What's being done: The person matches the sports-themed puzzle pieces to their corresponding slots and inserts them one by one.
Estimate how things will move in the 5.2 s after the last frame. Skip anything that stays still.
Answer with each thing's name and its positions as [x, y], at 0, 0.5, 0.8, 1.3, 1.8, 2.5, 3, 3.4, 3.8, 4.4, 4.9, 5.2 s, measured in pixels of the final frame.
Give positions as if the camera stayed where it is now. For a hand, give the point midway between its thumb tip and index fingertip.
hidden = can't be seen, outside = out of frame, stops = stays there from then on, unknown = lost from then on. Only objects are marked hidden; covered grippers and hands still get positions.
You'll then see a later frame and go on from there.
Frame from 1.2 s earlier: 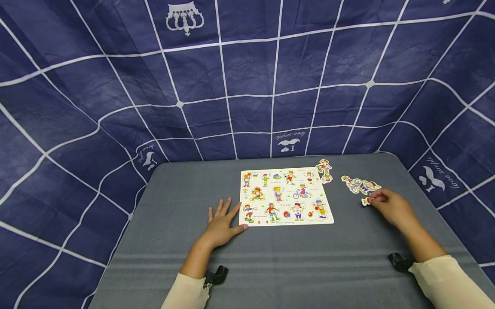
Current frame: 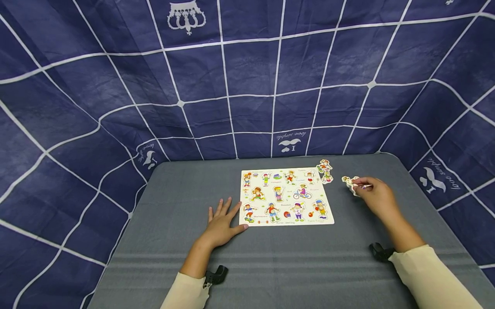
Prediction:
puzzle piece of child in red: [357, 185] [342, 181] [335, 180] [323, 177] [315, 177] [311, 177] stops
right hand: [356, 186] [343, 181] [335, 180] [322, 178] [315, 177] [309, 178] [308, 178] [309, 178] [310, 177] [324, 171] [335, 171] [345, 172]

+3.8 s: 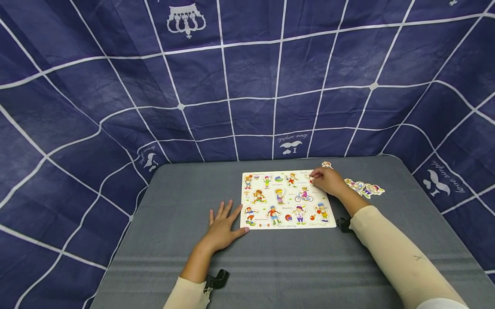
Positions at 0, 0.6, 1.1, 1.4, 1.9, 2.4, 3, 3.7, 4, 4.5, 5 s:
cyclist puzzle piece: [357, 186] [357, 186] [357, 186] [357, 186] [357, 186] [355, 188] [354, 187] [352, 185] [347, 185] [339, 185] [331, 186]
right hand: [312, 179] [326, 174] [337, 174] [347, 175] [356, 184] [356, 188] [356, 188] [354, 185] [349, 185] [342, 186] [335, 188]

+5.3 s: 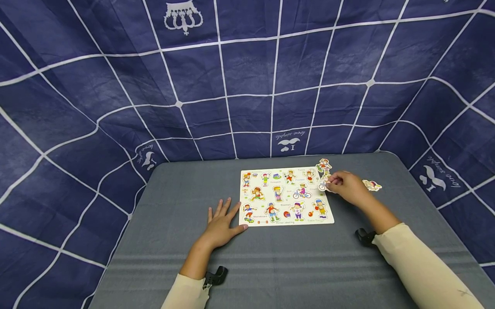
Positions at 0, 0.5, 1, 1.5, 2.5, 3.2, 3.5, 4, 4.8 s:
cyclist puzzle piece: [325, 183] [317, 186] [310, 189] [303, 191] stops
right hand: [329, 186] [319, 188] [311, 190] [303, 192] [300, 193] [300, 193] [300, 193] [304, 186] [313, 181]

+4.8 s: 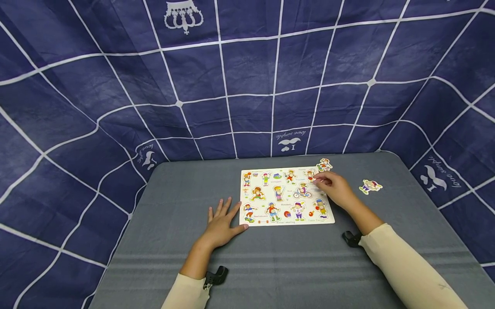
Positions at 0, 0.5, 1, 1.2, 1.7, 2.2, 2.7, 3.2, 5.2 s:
purple-capped baseball player puzzle piece: [370, 186] [370, 186] [370, 186] [370, 186] [370, 186] [370, 186] [369, 186] [369, 186] [349, 190]
right hand: [314, 181] [328, 180] [340, 180] [345, 178] [357, 178] [367, 182] [372, 188] [372, 187] [350, 190]

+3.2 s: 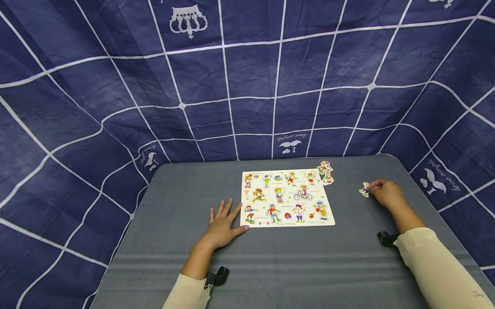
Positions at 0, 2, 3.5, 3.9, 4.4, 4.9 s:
purple-capped baseball player puzzle piece: [369, 188] [350, 191] [320, 205] [312, 208] [304, 211] [300, 211]
right hand: [372, 190] [350, 192] [320, 205] [312, 208] [303, 211] [299, 213]

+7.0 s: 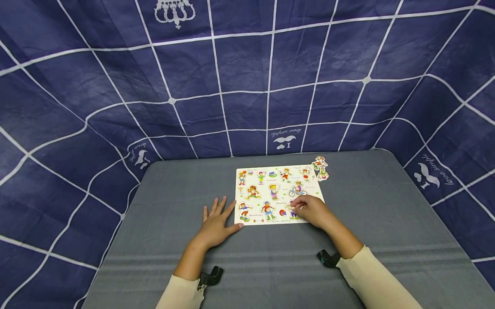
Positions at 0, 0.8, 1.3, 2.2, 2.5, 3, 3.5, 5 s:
right hand: [292, 211] [293, 197] [299, 190] [317, 179] [323, 174] stops

